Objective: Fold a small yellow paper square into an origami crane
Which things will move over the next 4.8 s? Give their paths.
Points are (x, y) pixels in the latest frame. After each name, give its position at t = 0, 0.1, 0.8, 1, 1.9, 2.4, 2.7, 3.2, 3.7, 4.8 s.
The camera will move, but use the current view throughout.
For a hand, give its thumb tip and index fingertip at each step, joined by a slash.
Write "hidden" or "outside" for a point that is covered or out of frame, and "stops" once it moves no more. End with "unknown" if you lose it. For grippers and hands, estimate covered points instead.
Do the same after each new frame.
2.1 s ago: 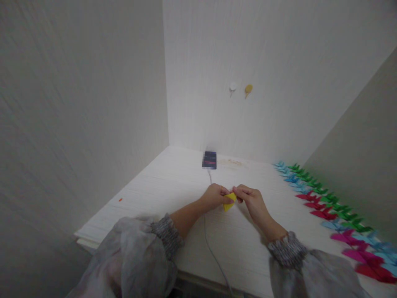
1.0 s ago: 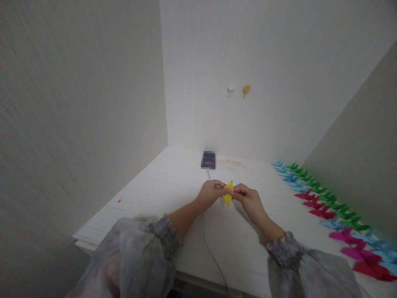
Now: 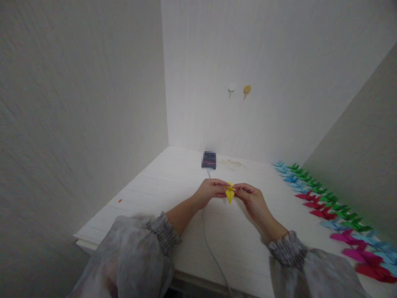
left hand: (228, 190)/(230, 186) (228, 190)/(230, 186) (227, 186)/(229, 187) (230, 191)/(227, 188) (229, 192)/(220, 182) (231, 197)/(220, 183) (233, 203)/(224, 186) (233, 204)/(225, 187) (232, 207)/(224, 189) (229, 187)/(232, 190)
right hand: (235, 191)/(234, 188) (235, 190)/(234, 188) (235, 191)/(233, 189) (233, 192)/(231, 190) (232, 189)/(230, 192) (232, 188)/(231, 190) (233, 187)/(233, 195) (234, 186)/(234, 194) (240, 183)/(241, 192) (236, 189)/(234, 188)

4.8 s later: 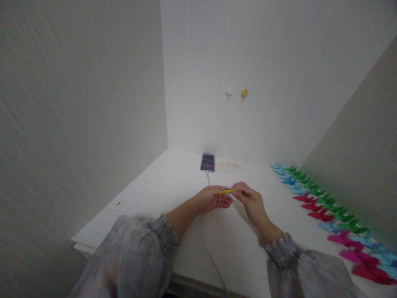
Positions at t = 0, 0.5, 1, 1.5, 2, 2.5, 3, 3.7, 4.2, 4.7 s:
left hand: (227, 189)/(231, 192) (227, 188)/(228, 185) (227, 189)/(229, 188) (226, 190)/(224, 189) (225, 193)/(226, 189) (227, 191)/(229, 193) (228, 201)/(231, 195) (227, 201)/(231, 193) (225, 206)/(230, 192) (228, 202)/(229, 192)
right hand: (234, 191)/(232, 190) (232, 197)/(228, 192) (232, 198)/(231, 193) (236, 199)/(231, 198) (237, 200)/(229, 196) (235, 201)/(229, 202) (233, 202)/(231, 205) (232, 201)/(233, 204) (232, 203)/(231, 204) (230, 203)/(230, 203)

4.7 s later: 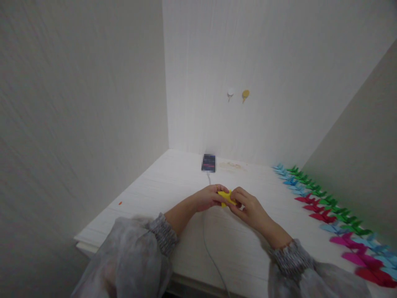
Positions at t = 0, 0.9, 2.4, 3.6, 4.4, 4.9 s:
left hand: (228, 203)/(229, 192) (229, 206)/(232, 199) (226, 199)/(225, 191) (230, 193)/(232, 199) stops
right hand: (230, 204)/(230, 204) (229, 203)/(227, 195) (229, 196)/(224, 193) (235, 194)/(230, 192) (234, 193)/(228, 192) (238, 192)/(231, 191)

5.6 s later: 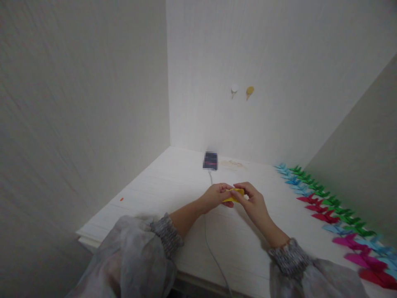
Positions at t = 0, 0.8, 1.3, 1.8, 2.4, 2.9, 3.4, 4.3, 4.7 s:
yellow origami paper: (234, 195) (233, 197) (234, 198) (235, 198) (233, 196) (234, 197) (232, 198) (233, 186) (230, 190)
left hand: (236, 192)/(236, 193) (236, 195)/(233, 194) (236, 194)/(238, 195) (237, 194)/(239, 196) (236, 192)/(237, 193) (235, 196)/(237, 194) (235, 193)/(237, 195) (230, 184)/(225, 183) (233, 188)/(230, 182)

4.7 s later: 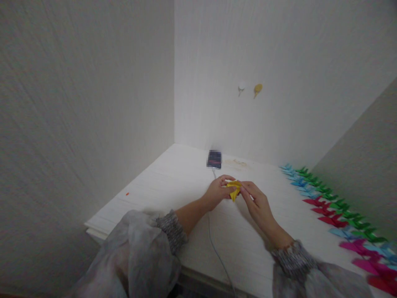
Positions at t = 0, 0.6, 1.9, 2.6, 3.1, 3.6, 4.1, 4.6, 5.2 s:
yellow origami paper: (234, 190) (234, 191) (234, 196) (233, 197) (234, 201) (234, 204) stops
left hand: (237, 188)/(235, 181) (239, 189)/(240, 189) (235, 189)/(235, 194) (237, 200)/(236, 198) (238, 203)/(236, 202) (239, 203)/(237, 203) (239, 205)/(236, 205) (238, 202)/(237, 202) (238, 201)/(234, 198)
right hand: (241, 190)/(235, 183) (242, 190)/(235, 187) (237, 195)/(236, 190) (237, 194)/(234, 191) (237, 192)/(233, 193) (239, 191)/(235, 193) (248, 187)/(243, 190) (235, 193)/(233, 196) (234, 196)/(231, 196)

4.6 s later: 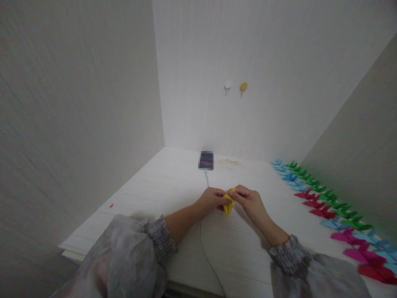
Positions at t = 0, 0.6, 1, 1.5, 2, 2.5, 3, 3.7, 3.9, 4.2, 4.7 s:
yellow origami paper: (228, 203) (229, 205) (229, 199) (229, 200) (229, 198) (226, 196) (225, 192) (227, 194) (227, 194) (228, 193) (227, 190)
left hand: (234, 202)/(233, 202) (233, 200)/(230, 198) (230, 197)/(226, 192) (231, 197)/(227, 192) (231, 195)/(227, 191) (226, 187)/(228, 187) (230, 196)/(225, 182) (229, 191)/(227, 188) (230, 190)/(225, 185) (232, 194)/(225, 186) (233, 196)/(229, 193)
right hand: (230, 192)/(228, 196) (230, 196)/(226, 196) (232, 194)/(227, 193) (233, 194)/(228, 194) (237, 195)/(229, 192) (237, 197)/(229, 192) (231, 191)/(229, 192) (232, 190)/(230, 192) (233, 189)/(231, 195) stops

